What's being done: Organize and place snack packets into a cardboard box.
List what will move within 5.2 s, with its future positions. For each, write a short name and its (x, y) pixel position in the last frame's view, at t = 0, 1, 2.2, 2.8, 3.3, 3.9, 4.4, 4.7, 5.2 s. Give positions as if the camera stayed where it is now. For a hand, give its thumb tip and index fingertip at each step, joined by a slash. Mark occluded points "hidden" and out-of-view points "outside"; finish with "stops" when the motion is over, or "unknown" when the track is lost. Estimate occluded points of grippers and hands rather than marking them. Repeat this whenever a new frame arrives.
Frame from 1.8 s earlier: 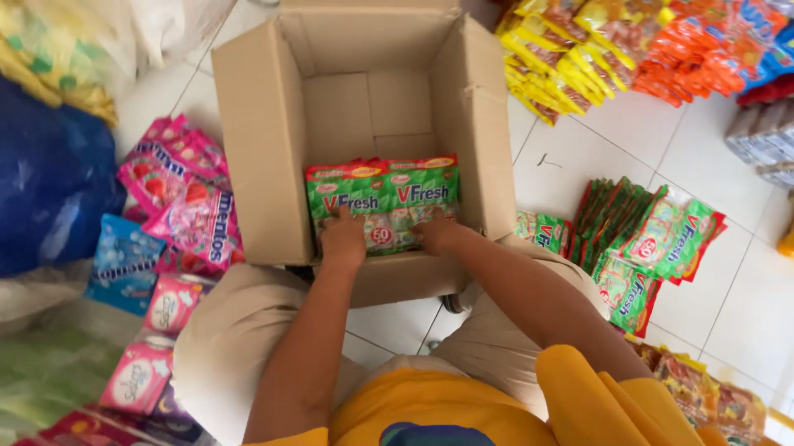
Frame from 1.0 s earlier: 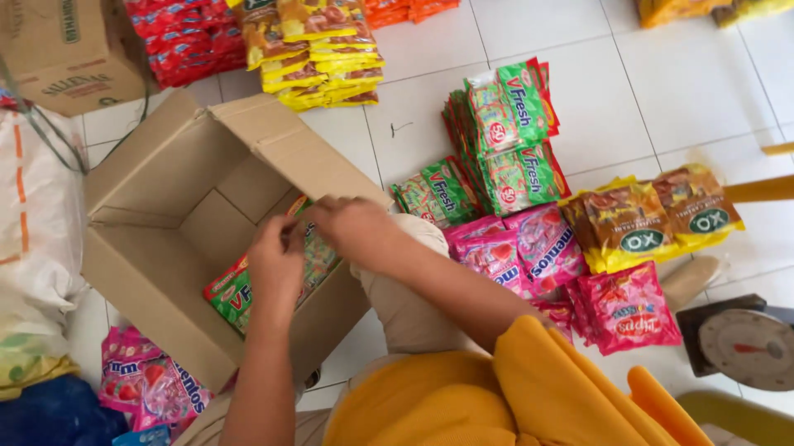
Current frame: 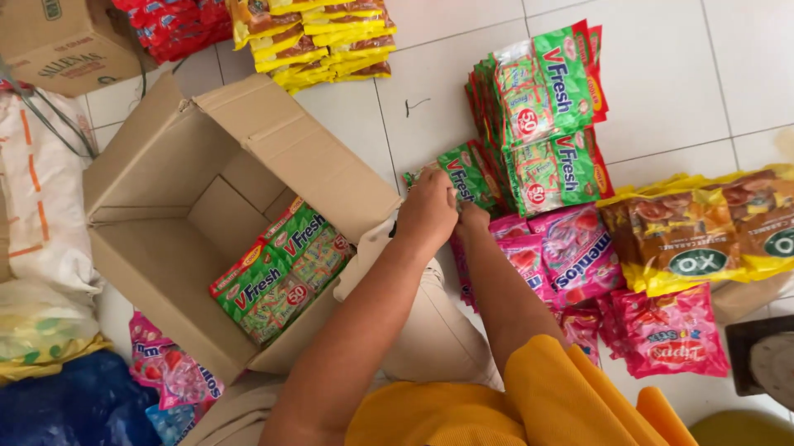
green VFresh gum packet: (457, 180) (485, 203) (475, 167) (471, 163) (484, 207) (300, 286) (189, 367) (226, 340) (243, 340)
green VFresh gum packet: hidden hidden hidden (473, 238) (567, 205) (460, 195) (287, 262) (287, 277) (311, 269)
left hand: (453, 189)/(446, 186) (475, 218)/(472, 198) (471, 192)/(463, 175) (465, 189)/(458, 168) (472, 234)/(464, 205) (265, 356)/(269, 315) (163, 421)/(148, 392) (206, 373)/(189, 364) (235, 363)/(195, 355)
right hand: (459, 201)/(455, 200) (523, 193)/(509, 187) (479, 185)/(463, 171) (509, 214)/(501, 200) (593, 230)/(571, 207) (445, 270)/(432, 216) (247, 330)/(233, 309) (250, 319)/(244, 299) (291, 290)/(286, 273)

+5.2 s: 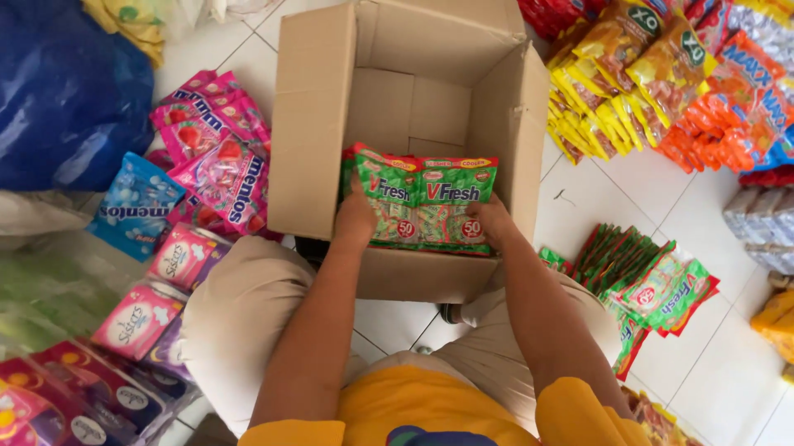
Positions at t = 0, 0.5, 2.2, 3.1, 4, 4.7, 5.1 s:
green VFresh gum packet: (385, 198) (382, 189) (346, 179) stops
green VFresh gum packet: (455, 202) (458, 195) (419, 184) stops
green VFresh gum packet: (553, 260) (553, 260) (553, 260) (552, 255) (580, 296) (606, 308) (619, 300)
green VFresh gum packet: (624, 337) (624, 337) (624, 337) (624, 337) (624, 337) (613, 327) (601, 341)
left hand: (371, 209)/(350, 167) (387, 215)/(393, 197) (670, 294)/(679, 292) (673, 295)/(680, 292) (663, 322)/(658, 307) (665, 323)/(666, 312) (666, 315)/(667, 304)
right hand: (469, 209)/(471, 193) (450, 235)/(456, 199) (541, 269)/(535, 263) (546, 276)/(538, 275) (638, 347)/(633, 313) (604, 332)/(598, 331) (599, 343)/(597, 337)

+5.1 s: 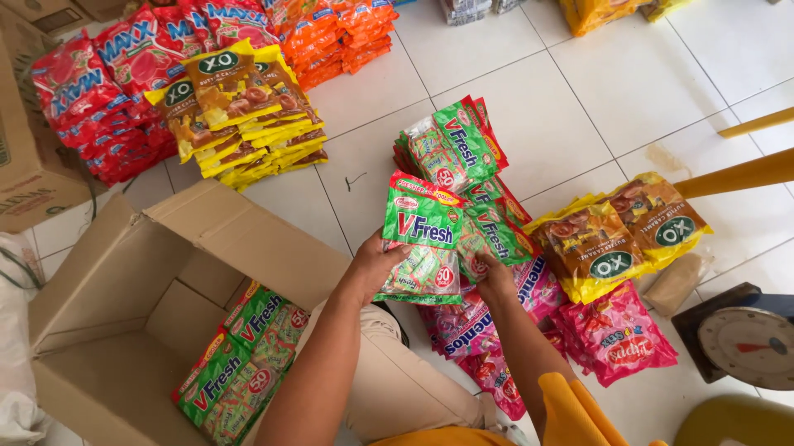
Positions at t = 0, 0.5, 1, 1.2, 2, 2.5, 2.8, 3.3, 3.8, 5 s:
green VFresh gum packet: (422, 240) (416, 247) (276, 343) (190, 405) (210, 436) (208, 444) (219, 426) (229, 414) (221, 413) (221, 413)
green VFresh gum packet: (493, 240) (498, 244) (434, 242) (377, 247) (270, 359) (282, 350) (293, 338) (287, 339) (271, 340) (271, 340)
green VFresh gum packet: hidden hidden hidden hidden hidden (489, 245) (489, 245) (489, 245) (489, 245) (485, 222)
left hand: (409, 248)/(410, 232) (401, 250)/(402, 232) (283, 337)/(283, 308) (212, 396)/(208, 366) (217, 428)/(205, 425) (236, 437)/(222, 422) (247, 431)/(234, 409) (270, 423)/(241, 406) (250, 372)/(242, 361) (445, 259)/(440, 257)
right hand: (485, 251)/(483, 246) (499, 271)/(496, 252) (442, 289)/(430, 252) (399, 297)/(386, 260) (280, 371)/(267, 351) (302, 357)/(271, 332) (317, 365)/(289, 354) (309, 366)/(287, 360) (290, 366)/(257, 355) (481, 238)/(481, 242)

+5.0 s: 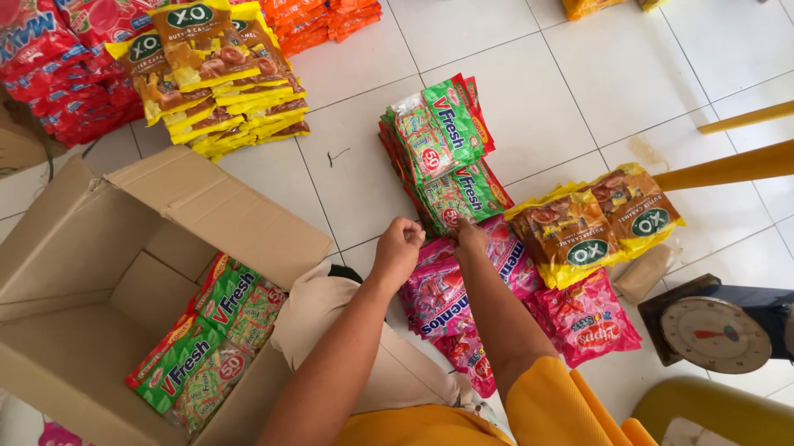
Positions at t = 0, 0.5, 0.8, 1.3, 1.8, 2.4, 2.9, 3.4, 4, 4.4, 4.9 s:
green VFresh gum packet: (464, 198) (458, 219) (432, 236) (407, 218) (406, 223) (409, 219) (410, 220) (250, 250) (175, 371) (197, 359) (187, 368)
green VFresh gum packet: hidden hidden (474, 196) (474, 196) (466, 204) (470, 227) (485, 219) (365, 202) (207, 327) (222, 327) (234, 305)
left hand: (421, 230)/(416, 229) (416, 232)/(396, 221) (420, 230)/(420, 237) (409, 231)/(407, 218) (408, 235)/(405, 220) (407, 233)/(406, 217) (401, 240)/(399, 217) (241, 298)/(235, 272) (153, 398)/(135, 390) (182, 379)/(161, 381) (187, 391)/(164, 373)
right hand: (459, 214)/(459, 219) (475, 243)/(467, 231) (468, 257)/(446, 239) (460, 228)/(461, 219) (460, 223)/(459, 227) (469, 239)/(471, 234) (488, 245)/(489, 223) (389, 239)/(388, 211) (230, 331)/(223, 314) (235, 326)/(230, 311) (255, 322)/(231, 299)

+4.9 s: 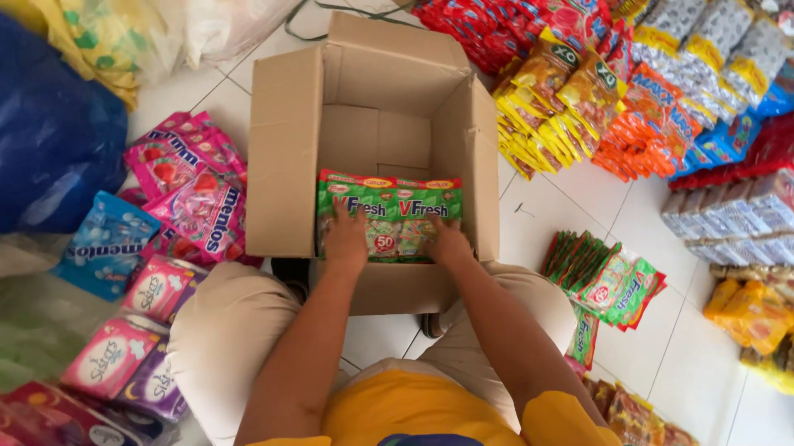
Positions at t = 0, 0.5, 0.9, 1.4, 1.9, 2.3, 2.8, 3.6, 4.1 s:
green VFresh gum packet: (359, 216) (349, 211) (329, 213) (324, 206) stops
green VFresh gum packet: (622, 287) (622, 287) (622, 287) (622, 287) (622, 287) (632, 273) (622, 312) (615, 294) (614, 290)
green VFresh gum packet: hidden hidden hidden hidden hidden hidden (708, 280) (641, 283) (630, 319)
left hand: (356, 234)/(362, 205) (362, 233)/(363, 211) (407, 242)/(407, 223) (614, 273)/(624, 266) (618, 301)/(620, 295) (617, 301)/(616, 294) (630, 293)/(605, 273) (608, 291)/(610, 276) (607, 283)/(608, 272)
right hand: (429, 245)/(434, 213) (422, 249)/(428, 220) (431, 246)/(437, 220) (605, 291)/(608, 281) (600, 300)/(596, 297) (607, 289)/(602, 292) (608, 346)/(613, 347) (593, 297)/(585, 293) (595, 344)/(607, 349)

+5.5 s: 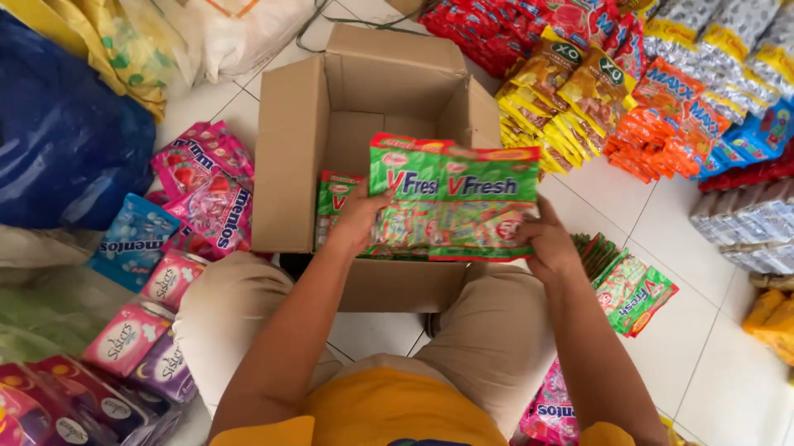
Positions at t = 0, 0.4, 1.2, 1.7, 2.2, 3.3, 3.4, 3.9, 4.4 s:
green VFresh gum packet: (407, 195) (355, 211) (348, 202) (356, 203) (346, 195) stops
green VFresh gum packet: (486, 203) (415, 220) (422, 206) (424, 212) (450, 211) (503, 206) stops
green VFresh gum packet: (635, 295) (635, 295) (635, 295) (635, 295) (635, 295) (626, 270) (622, 271) (614, 294) (586, 296)
left hand: (394, 192)/(395, 180) (346, 208)/(344, 196) (350, 217)/(353, 201) (350, 226)/(354, 198) (404, 221)/(403, 211) (611, 289)/(604, 288) (617, 286)/(609, 287) (615, 275)/(602, 270) (610, 296)/(607, 287)
right hand: (516, 237)/(523, 189) (442, 231)/(444, 199) (417, 238)/(417, 219) (420, 247)/(421, 230) (451, 243)/(456, 223) (592, 291)/(587, 288) (595, 287)/(590, 286) (615, 309)/(614, 308) (578, 340)/(579, 324)

